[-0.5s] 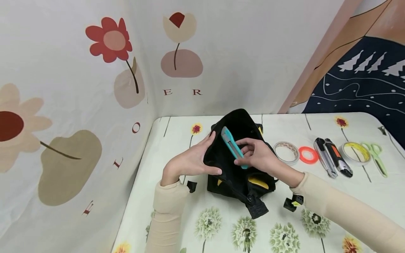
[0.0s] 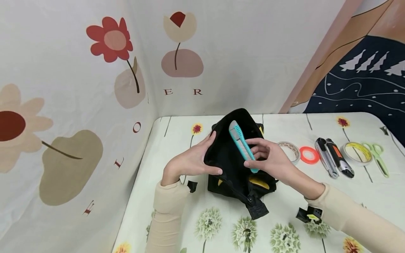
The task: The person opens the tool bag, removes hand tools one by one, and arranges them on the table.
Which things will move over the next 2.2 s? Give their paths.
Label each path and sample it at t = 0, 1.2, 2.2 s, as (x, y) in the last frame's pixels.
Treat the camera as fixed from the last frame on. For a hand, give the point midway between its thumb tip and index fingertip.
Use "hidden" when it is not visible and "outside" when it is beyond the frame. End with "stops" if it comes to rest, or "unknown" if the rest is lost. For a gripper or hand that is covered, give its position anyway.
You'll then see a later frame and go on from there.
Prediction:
teal utility knife: (244, 146) (294, 141) (340, 141)
right hand: (239, 153) (289, 148) (334, 146)

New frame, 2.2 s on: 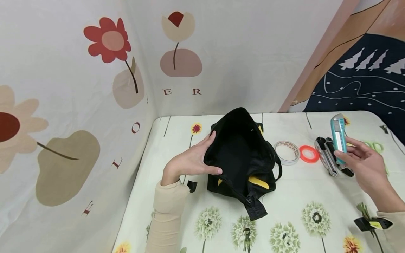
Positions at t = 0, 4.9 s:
teal utility knife: (340, 140) (393, 153)
right hand: (334, 145) (397, 152)

